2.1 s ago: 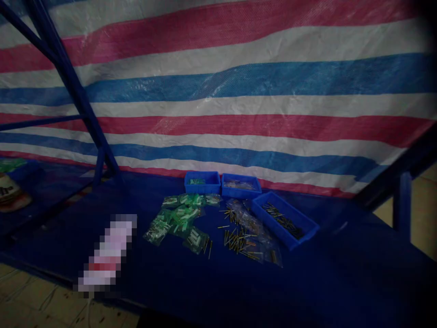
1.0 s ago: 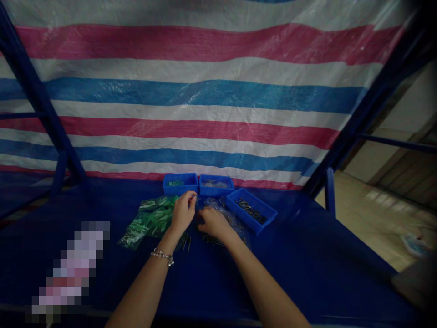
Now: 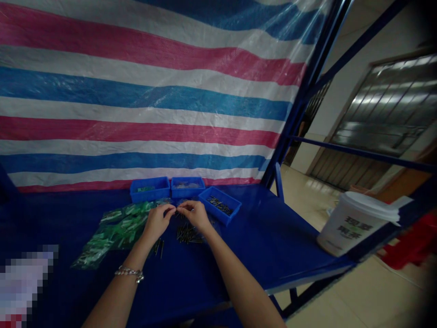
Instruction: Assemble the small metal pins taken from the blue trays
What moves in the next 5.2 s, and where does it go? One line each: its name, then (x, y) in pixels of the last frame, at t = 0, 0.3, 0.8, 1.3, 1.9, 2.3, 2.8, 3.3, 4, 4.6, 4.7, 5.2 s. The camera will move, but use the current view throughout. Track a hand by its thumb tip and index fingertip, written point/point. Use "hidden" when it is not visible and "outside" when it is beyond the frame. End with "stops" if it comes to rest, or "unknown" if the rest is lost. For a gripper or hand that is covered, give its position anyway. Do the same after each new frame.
small metal pin: (177, 210) (178, 210) (178, 210) (176, 211) (176, 213) (177, 215) (176, 214) (176, 215) (174, 214) (199, 193) (202, 192) (210, 191)
left hand: (174, 209)/(177, 211) (175, 210)/(177, 211) (175, 209)/(175, 210) (172, 211)/(172, 211) (171, 214)/(173, 214) (171, 215)/(173, 215) (171, 213)/(173, 214) (172, 214)/(174, 215) (171, 213)/(173, 214) (85, 224)/(47, 226) (84, 226)/(43, 229) (88, 226)/(64, 223)
right hand: (178, 209)/(177, 209) (181, 212)/(178, 211) (182, 212)/(179, 212) (181, 213)/(179, 213) (182, 216)/(179, 215) (182, 217)/(179, 216) (180, 216)/(178, 216) (180, 216)/(179, 218) (179, 217)/(178, 218) (202, 198)/(201, 196) (205, 196)/(205, 195) (211, 194)/(211, 193)

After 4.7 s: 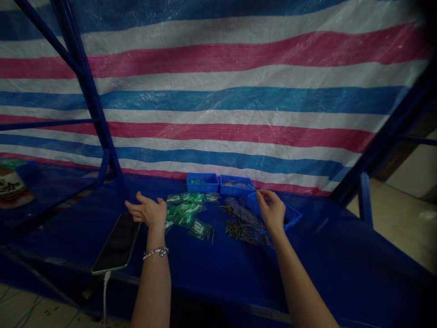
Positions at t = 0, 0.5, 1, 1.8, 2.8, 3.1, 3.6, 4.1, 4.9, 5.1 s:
small metal pin: (255, 189) (264, 190) hidden hidden hidden hidden hidden hidden hidden hidden
left hand: (159, 198)/(138, 194) (161, 199)/(149, 193) (195, 204)/(198, 199) (200, 209)/(205, 207) (200, 211)/(205, 209) (201, 210)/(206, 210) (202, 210)/(205, 205) (203, 210)/(206, 206) (217, 214)/(217, 216) (216, 212)/(216, 213)
right hand: (258, 193)/(257, 193) (265, 192)/(264, 192) (282, 193)/(283, 192) (231, 213)/(225, 209) (230, 216)/(228, 211) (227, 218)/(226, 216) (228, 219)/(225, 217) (227, 218)/(227, 217) (220, 215)/(220, 214) (220, 216)/(220, 210)

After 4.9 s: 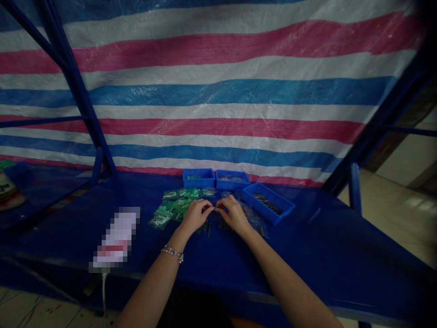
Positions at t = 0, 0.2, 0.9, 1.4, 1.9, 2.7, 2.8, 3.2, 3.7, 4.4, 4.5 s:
small metal pin: (215, 209) (215, 207) (215, 204) (215, 206) (214, 205) (216, 205) (216, 205) (230, 192) hidden hidden hidden
left hand: (213, 208)/(213, 210) (212, 207)/(213, 208) (212, 204)/(212, 205) (212, 205)/(212, 206) (211, 205)/(212, 206) (212, 206)/(213, 206) (211, 206)/(213, 206) (211, 203)/(210, 201) (209, 201)/(209, 200) stops
right hand: (216, 209)/(216, 208) (216, 210)/(216, 204) (220, 206)/(217, 205) (219, 207)/(217, 206) (218, 208)/(216, 205) (220, 207)/(219, 206) (220, 207)/(218, 205) (236, 193)/(235, 192) (267, 186)/(270, 182) (231, 212)/(224, 209) (231, 214)/(224, 211)

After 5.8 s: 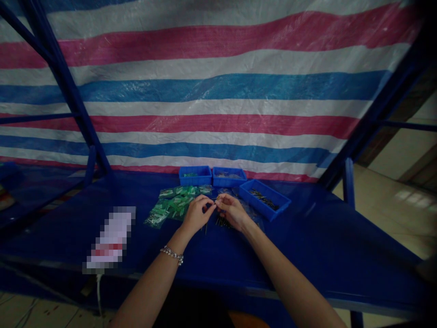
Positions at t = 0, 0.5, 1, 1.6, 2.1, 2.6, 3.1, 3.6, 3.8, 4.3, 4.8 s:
left hand: (215, 205)/(215, 206) (211, 201)/(212, 200) (210, 200)/(211, 199) (208, 199)/(209, 199) (209, 202)/(210, 201) stops

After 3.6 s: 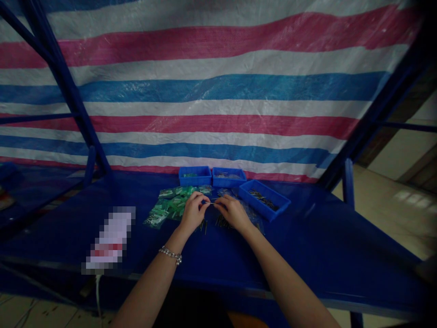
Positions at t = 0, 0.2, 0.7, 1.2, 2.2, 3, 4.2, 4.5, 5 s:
small metal pin: (212, 204) (212, 205) (212, 204) (213, 204) (212, 205) (251, 178) hidden hidden hidden
left hand: (208, 203)/(210, 203) (208, 203)/(210, 203) (208, 203)/(210, 203) (210, 204)/(210, 203) (208, 204)/(209, 203) (195, 195)/(198, 193) (196, 198)/(200, 194) stops
right hand: (216, 206)/(214, 206) (216, 207)/(213, 206) (216, 206)/(214, 206) (217, 206)/(216, 206) (216, 207)/(214, 207) (255, 184)/(254, 182) (257, 189)/(258, 181) (255, 190)/(255, 182) (253, 190)/(253, 184)

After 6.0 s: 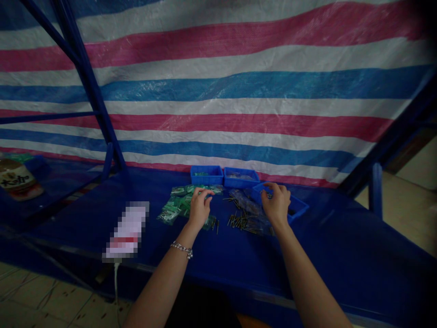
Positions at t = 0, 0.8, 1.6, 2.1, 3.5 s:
smartphone with charging cable: (128, 231) (128, 231) (128, 231) (131, 229) (139, 243)
left hand: (209, 198)/(214, 195) (197, 203)/(199, 200) (167, 226)/(172, 218) (142, 222)/(117, 211) (149, 258)/(118, 231)
right hand: (265, 192)/(265, 186) (262, 192)/(261, 187) (257, 194)/(254, 189) (235, 198)/(231, 195) (157, 218)/(154, 213)

